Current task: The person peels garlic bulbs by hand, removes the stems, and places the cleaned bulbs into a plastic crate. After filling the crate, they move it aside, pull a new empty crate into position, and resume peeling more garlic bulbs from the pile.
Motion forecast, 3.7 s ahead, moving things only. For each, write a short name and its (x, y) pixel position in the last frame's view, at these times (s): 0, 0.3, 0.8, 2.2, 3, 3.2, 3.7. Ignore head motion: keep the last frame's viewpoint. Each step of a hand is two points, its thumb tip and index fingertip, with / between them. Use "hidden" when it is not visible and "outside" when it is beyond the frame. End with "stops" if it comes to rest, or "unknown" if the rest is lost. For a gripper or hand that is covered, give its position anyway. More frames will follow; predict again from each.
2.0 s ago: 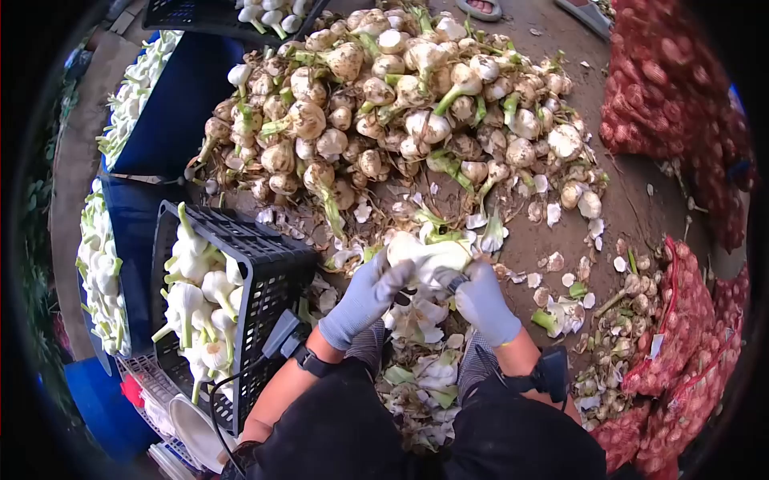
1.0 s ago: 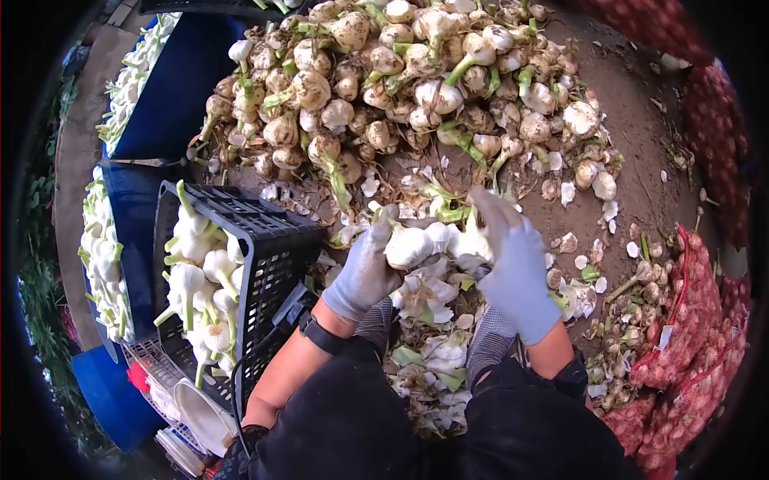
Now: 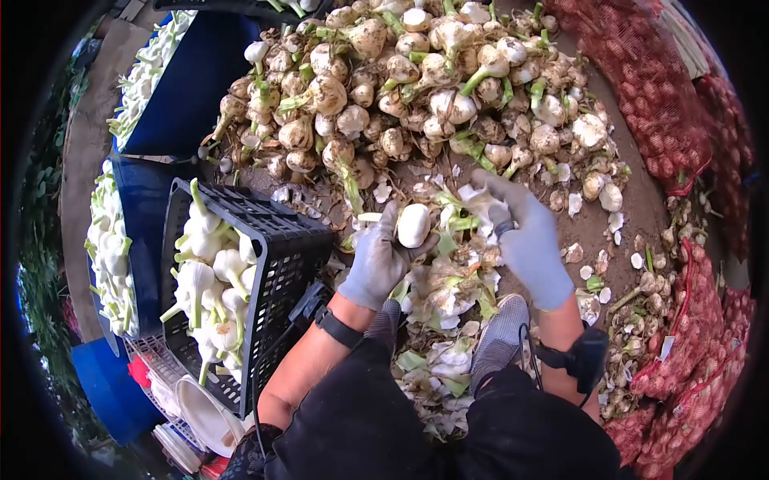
small peeling knife: (502, 226) (458, 257) hidden (522, 260) (494, 259) (502, 253) (485, 263)
garlic bulb with thin stem: (413, 224) (396, 220) (241, 50) hidden hidden hidden hidden
garlic bulb with pale stem: hidden hidden hidden (489, 249) (465, 231) (469, 243) (447, 227)
left hand: (386, 204)/(410, 205) (399, 214)/(394, 193) (226, 66)/(243, 60) (498, 271)/(498, 220) (460, 247)/(462, 199) (477, 278)/(468, 211) (425, 210)/(459, 204)
right hand: (483, 218)/(477, 189) (451, 254)/(448, 233) (450, 276)/(445, 257) (515, 255)/(509, 220) (489, 238)/(485, 232) (499, 233)/(479, 238) (480, 246)/(484, 235)

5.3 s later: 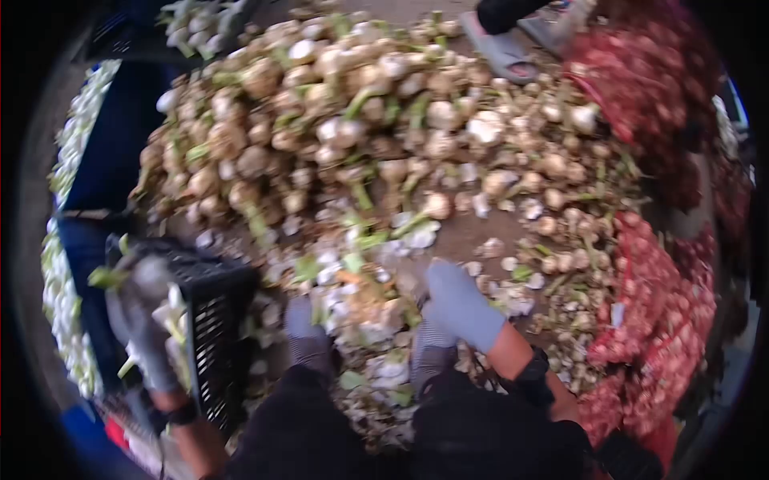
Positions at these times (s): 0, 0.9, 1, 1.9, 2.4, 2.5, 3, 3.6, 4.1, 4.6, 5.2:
small peeling knife: hidden (445, 271) (435, 267) (389, 271) hidden hidden hidden hidden (402, 271) (377, 278) hidden
garlic bulb with green stem: hidden (400, 244) (390, 258) (353, 252) (352, 277) (344, 276) (265, 232) hidden hidden hidden hidden
large garlic bulb with green stem: (485, 126) (485, 126) (485, 126) (485, 126) (485, 126) (485, 126) (485, 126) (460, 162) (359, 276) (326, 258) (342, 265)
left hand: (138, 287)/(140, 277) (425, 272)/(409, 216) (404, 279)/(398, 228) (377, 270)/(353, 212) (362, 263)/(359, 245) (355, 264)/(356, 245) (257, 225)/(266, 207) (295, 238)/(299, 210) (365, 303)/(364, 247) (294, 247)/(329, 222) (349, 284)/(333, 237)
right hand: (424, 293)/(415, 277) (425, 259)/(422, 232) (419, 259)/(411, 238) (377, 261)/(371, 249) (373, 289)/(376, 280) (386, 278)/(402, 275) (411, 379)/(392, 363) (458, 170)/(456, 141) (387, 267)/(368, 258) (370, 264)/(373, 267) (362, 273)/(353, 260)

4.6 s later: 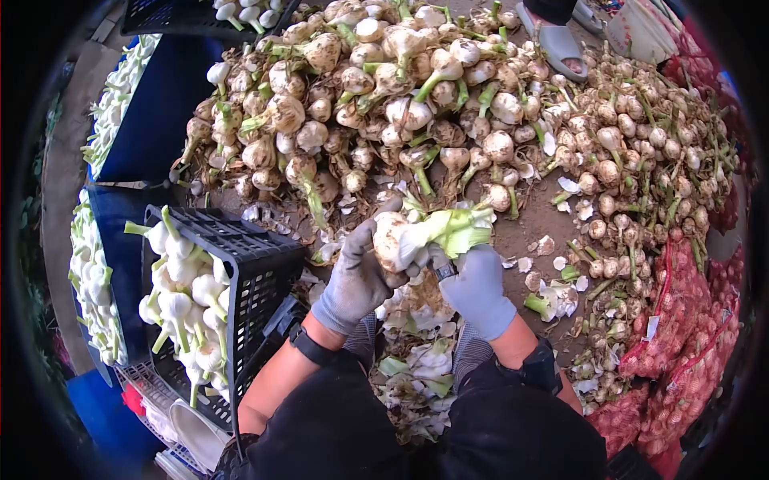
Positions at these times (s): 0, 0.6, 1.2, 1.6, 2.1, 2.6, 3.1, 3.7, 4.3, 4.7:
small peeling knife: (442, 266) hidden hidden (417, 256) (407, 279) (401, 275) (410, 273) hidden hidden hidden
large garlic bulb with green stem: (394, 241) (407, 251) (326, 222) (375, 247) (352, 228) (332, 227) (363, 223) hidden hidden hidden
garlic bulb with dry-tipped stem: (499, 145) (499, 145) (499, 145) (499, 145) (499, 145) (499, 145) (499, 145) (499, 145) (499, 145) (464, 170)
left hand: (368, 228)/(402, 204) (418, 270)/(406, 220) (308, 209)/(336, 193) (405, 268)/(378, 219) (382, 245)/(357, 208) (359, 226)/(354, 196) (347, 214)/(346, 207) (143, 308)/(123, 277) (392, 264)/(393, 245) (423, 212)/(420, 194)
right hand: (437, 251)/(439, 254) (429, 260)/(420, 246) (446, 348)/(441, 337) (415, 254)/(400, 227) (390, 270)/(386, 250) (401, 273)/(385, 252) (388, 259)/(398, 239) (407, 356)/(383, 348) (577, 207)/(582, 202) (473, 189)/(463, 145)

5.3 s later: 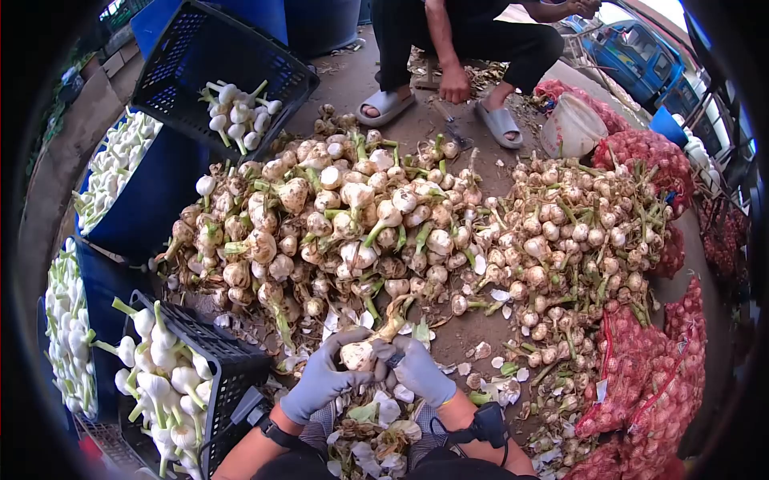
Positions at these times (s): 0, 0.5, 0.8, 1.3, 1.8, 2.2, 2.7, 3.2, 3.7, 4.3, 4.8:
small peeling knife: (394, 358) (389, 371) (383, 363) hidden hidden hidden hidden (378, 365) (370, 370) (382, 402) (401, 448)
garlic bulb with dry-tipped stem: (358, 355) (353, 350) (351, 347) (337, 361) (241, 352) (153, 363) stops
plump garlic bulb with green stem: (358, 254) (358, 254) (358, 254) (358, 254) (358, 254) (359, 251) (331, 287) (338, 367) (322, 351) (302, 392) (246, 476)
left hand: (374, 381)/(363, 336) (337, 355)/(353, 325) (349, 356)/(349, 326) (361, 375)/(357, 358) (205, 343)/(223, 330) (294, 376)/(295, 345) (327, 290)/(323, 274) (354, 395)/(342, 343) (301, 339)/(319, 319) (358, 417)/(322, 347) outside
right hand: (380, 352)/(370, 349) (388, 363)/(387, 361) (372, 360)/(363, 342) (379, 380)/(370, 366) (415, 407)/(408, 395) (376, 274)/(376, 255) (350, 295)/(342, 287) (363, 355)/(355, 358) (350, 355)/(360, 349) (353, 403)/(334, 391) (395, 452)/(401, 441)

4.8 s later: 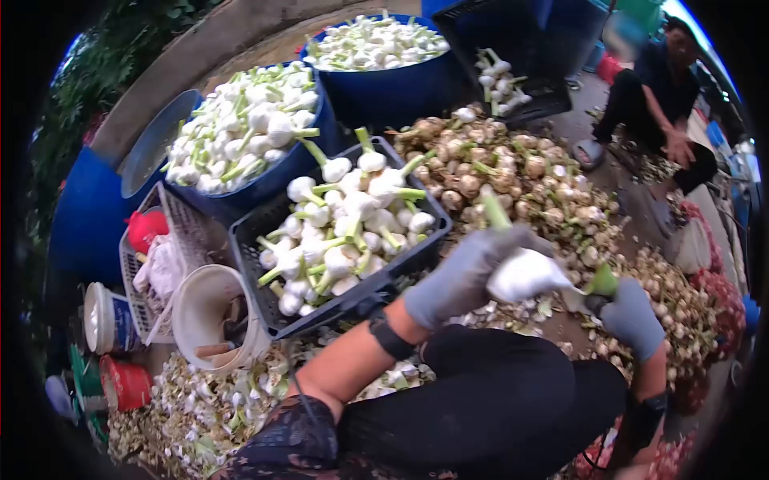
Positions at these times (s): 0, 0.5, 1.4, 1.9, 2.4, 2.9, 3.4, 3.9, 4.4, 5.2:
small peeling knife: (595, 304) (561, 297) (463, 277) (417, 187) (377, 197) (473, 207) (567, 222) (513, 200) (543, 286) (534, 298)
plump garlic bulb with green stem: (524, 275) (506, 262) (407, 243) (325, 164) hidden hidden hidden hidden hidden hidden
garlic bulb with thick leafy stem: hidden hidden hidden hidden hidden hidden hidden (511, 188) (524, 266) (509, 268)
left hand: (529, 239)/(550, 252) (486, 219)/(533, 235) (364, 221)/(418, 220) (318, 167)/(317, 152) (309, 225)/(305, 218) (275, 325)/(272, 307) (437, 294)/(443, 281) (505, 236)/(495, 187) (529, 284)/(532, 252) (511, 240)/(501, 240)
right hand: (593, 303)/(595, 301) (564, 295)/(557, 257) (443, 268)/(453, 217) (414, 179)/(410, 177) (370, 196)/(369, 182) (397, 218)/(382, 204) (565, 219)/(561, 212) (509, 189)/(515, 172) (540, 273)/(529, 276) (527, 287)/(524, 274)

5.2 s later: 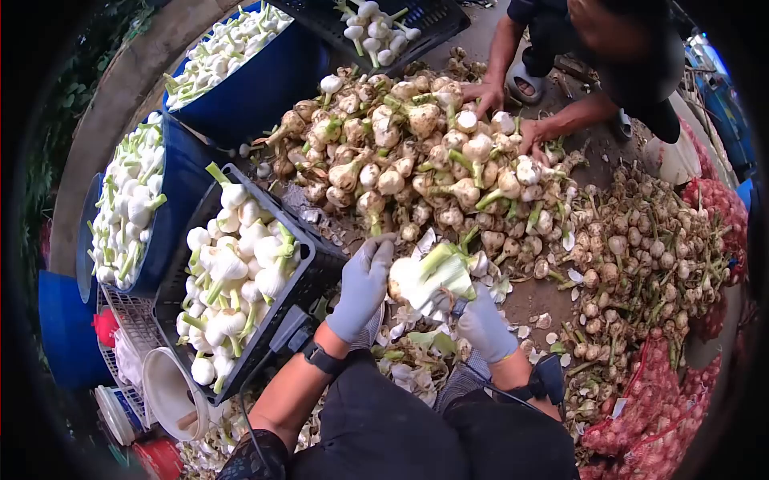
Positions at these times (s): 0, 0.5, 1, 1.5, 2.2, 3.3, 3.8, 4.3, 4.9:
small peeling knife: (458, 308) (449, 321) (433, 421) hidden hidden hidden (366, 432) (369, 431) (369, 438)
garlic bulb with thick leafy stem: (410, 280) (405, 318) (325, 272) hidden (162, 327) hidden hidden hidden hidden
left hand: (396, 246)/(393, 242) (402, 302)/(414, 297) (290, 255)/(329, 241) unknown
right hand: (444, 296)/(436, 279) (442, 320)/(441, 312) (473, 378)/(473, 370) unknown

